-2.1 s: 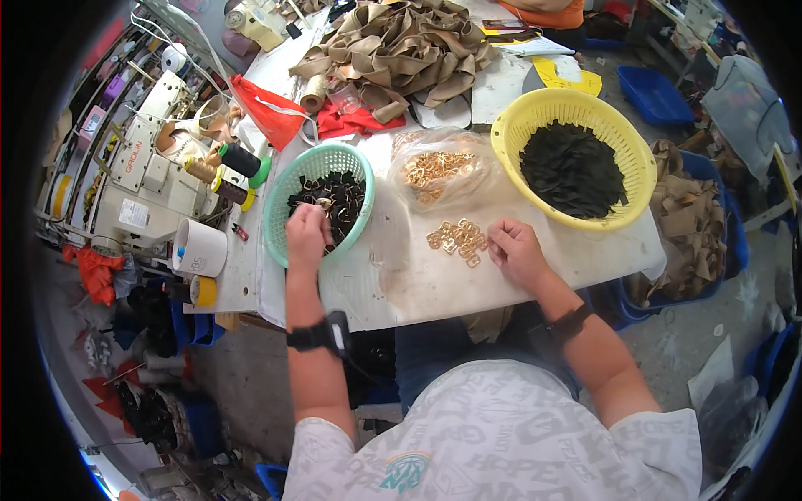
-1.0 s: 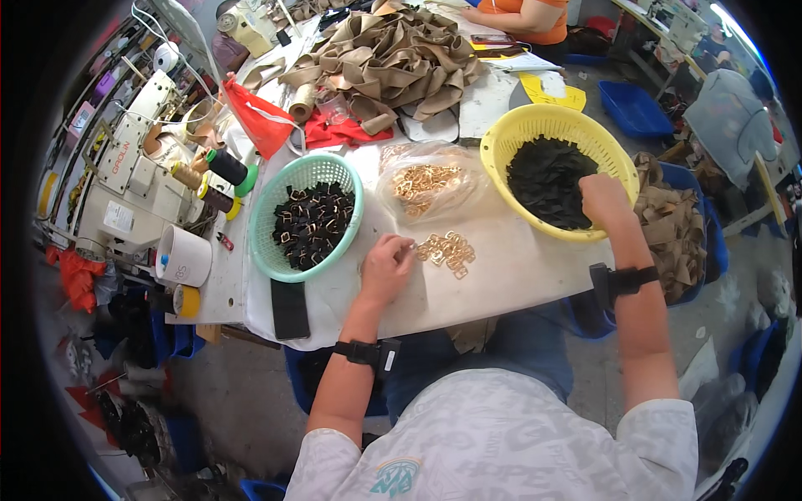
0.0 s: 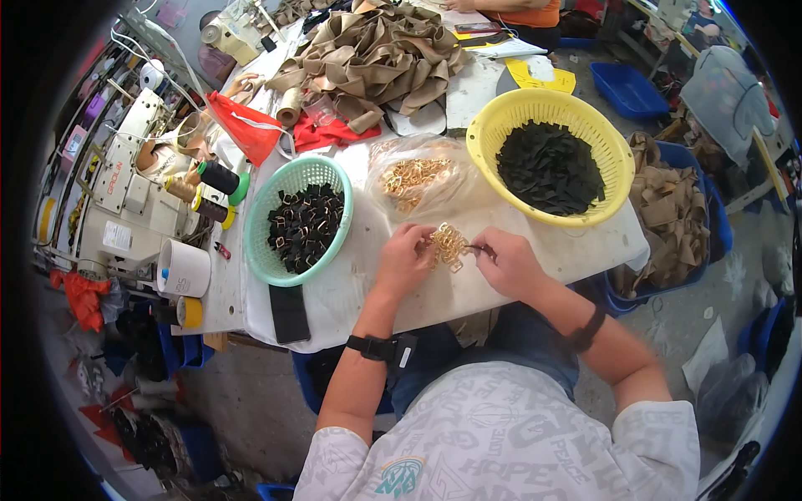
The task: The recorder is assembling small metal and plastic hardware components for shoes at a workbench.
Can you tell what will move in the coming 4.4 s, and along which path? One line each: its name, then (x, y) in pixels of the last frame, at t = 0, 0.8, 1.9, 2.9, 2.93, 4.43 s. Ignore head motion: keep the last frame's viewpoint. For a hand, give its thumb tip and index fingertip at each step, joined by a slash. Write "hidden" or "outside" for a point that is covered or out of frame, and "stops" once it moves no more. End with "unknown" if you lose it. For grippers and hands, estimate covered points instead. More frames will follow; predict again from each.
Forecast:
short black fabric strip: (477, 248) (482, 227) (474, 254) (461, 246) (460, 246) (477, 233)
left hand: (433, 246)/(433, 233) (444, 282)/(455, 269) (435, 278)/(435, 268) (442, 266)/(447, 257) (441, 266)/(447, 257) (427, 259)/(429, 256)
right hand: (483, 251)/(481, 246) (479, 234)/(481, 233) (480, 260)/(475, 255) (461, 263)/(457, 259) (461, 263)/(457, 259) (476, 249)/(470, 245)

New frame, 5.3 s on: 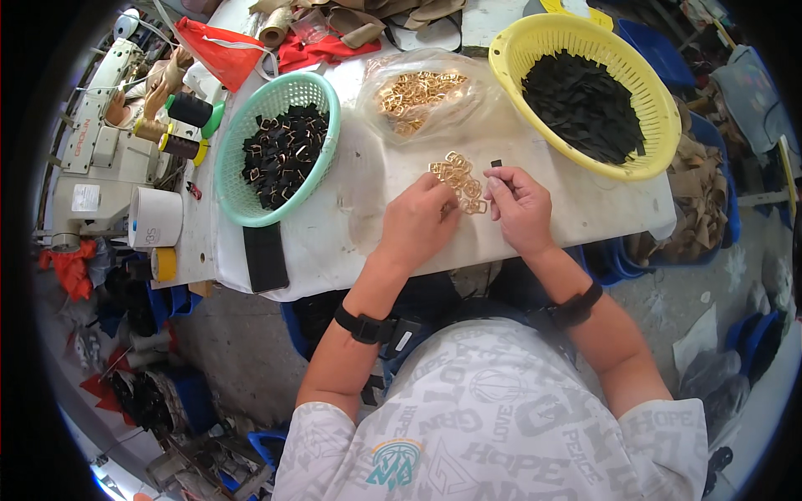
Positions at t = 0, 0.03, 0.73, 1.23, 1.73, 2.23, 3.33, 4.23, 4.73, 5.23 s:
short black fabric strip: (496, 164) (496, 164) (495, 163) (486, 179) (470, 171) (466, 169) (467, 179) stops
small gold metal buckle: hidden hidden hidden hidden (418, 184) (442, 193) (446, 201) stops
left hand: (452, 211)/(451, 202) (453, 211)/(452, 201) (452, 208)/(446, 200) (443, 198)/(439, 195) (414, 184)/(414, 176) (433, 194)/(433, 186) (435, 204)/(437, 193) (439, 203)/(440, 194) (428, 202)/(435, 192) (436, 204)/(440, 192)
right hand: (493, 181)/(485, 175) (493, 181)/(485, 175) (490, 183)/(484, 178) (478, 210)/(487, 205) (468, 195)/(474, 190) (459, 203)/(456, 186) (459, 211)/(459, 195) stops

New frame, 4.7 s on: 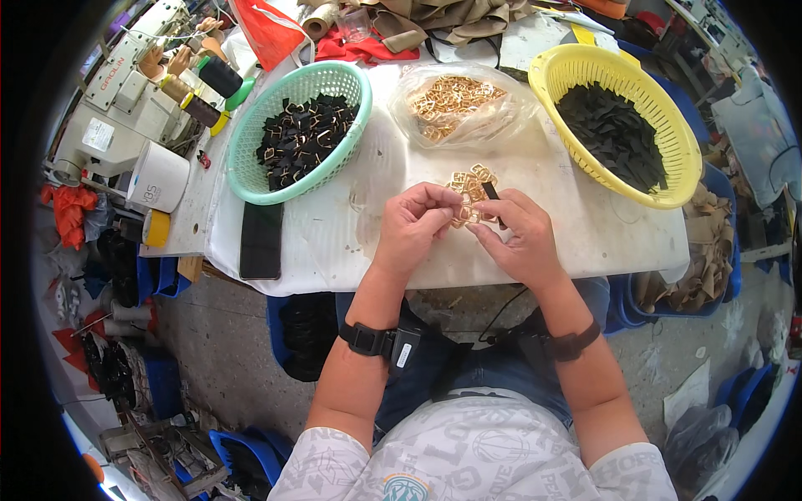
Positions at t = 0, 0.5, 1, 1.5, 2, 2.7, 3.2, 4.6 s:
left hand: (449, 210)/(458, 200) (456, 213)/(463, 202) (463, 218)/(466, 209) (462, 219)/(469, 208) (462, 217)/(465, 205) (459, 215)/(468, 193) (455, 212)/(466, 201) (469, 218)/(470, 220)
right hand: (477, 227)/(482, 209) (479, 226)/(484, 209) (478, 225)/(483, 210) (479, 227)/(484, 210) (480, 224)/(485, 207) (475, 230)/(481, 215) (477, 225)/(485, 212) (492, 214)/(490, 209)

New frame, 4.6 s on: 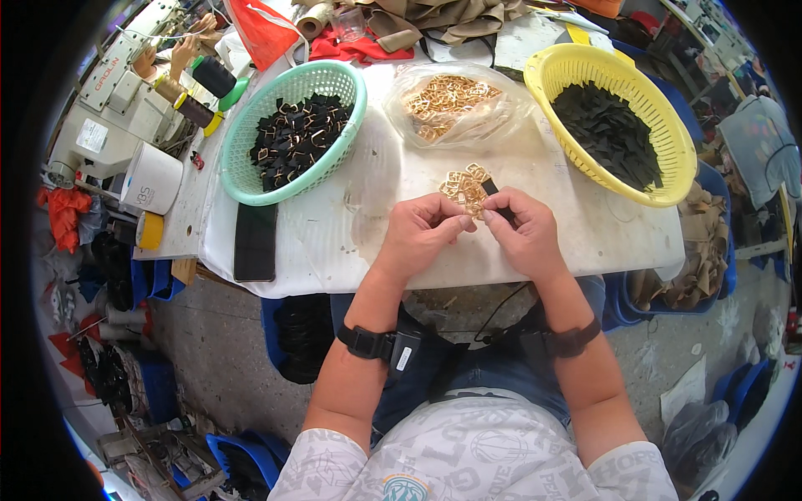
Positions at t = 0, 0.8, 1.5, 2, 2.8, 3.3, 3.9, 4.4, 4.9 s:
short black fabric strip: (494, 193) (494, 193) (486, 199) (485, 227) (487, 224) (482, 218) (475, 211) stops
right hand: (488, 213)/(486, 208) (489, 215)/(488, 210) (497, 202)/(491, 200) (491, 223)/(486, 223) (484, 231)/(480, 217) (491, 216)/(488, 216) (491, 209)/(488, 204) (482, 220)/(477, 212) (489, 214)/(484, 205)

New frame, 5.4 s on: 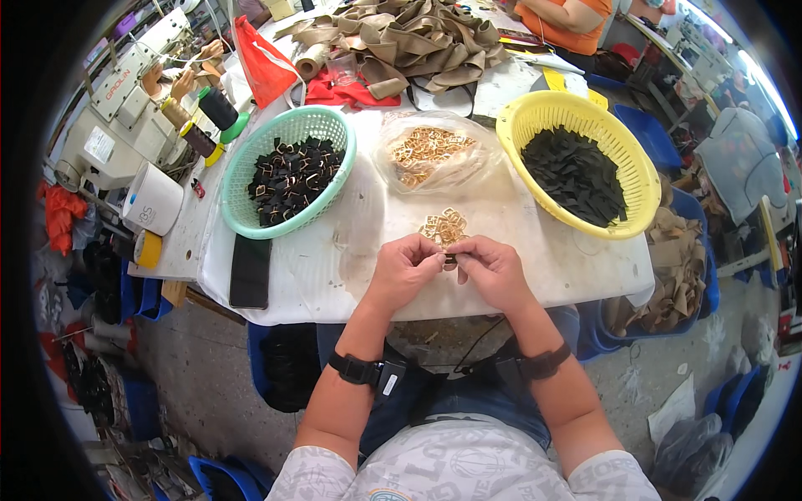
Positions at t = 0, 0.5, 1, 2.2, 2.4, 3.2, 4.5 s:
short black fabric strip: (450, 259) (451, 256) (453, 253) (454, 251) (452, 249) (454, 243) (455, 240)
small gold metal buckle: (447, 259) (445, 255) (441, 255) (445, 251) (446, 249) (449, 243) (448, 241)
left hand: (441, 256)/(440, 257) (443, 256)/(445, 250) (438, 257)/(438, 251) (440, 254)/(439, 251) (441, 253)/(439, 249) (444, 247)/(442, 241) (442, 244)/(440, 238)
right hand: (459, 260)/(450, 252) (463, 255)/(454, 245) (476, 244)/(466, 235) (468, 249)/(459, 239) (464, 250)/(456, 241) (463, 241)/(454, 248) (465, 239)/(455, 241)

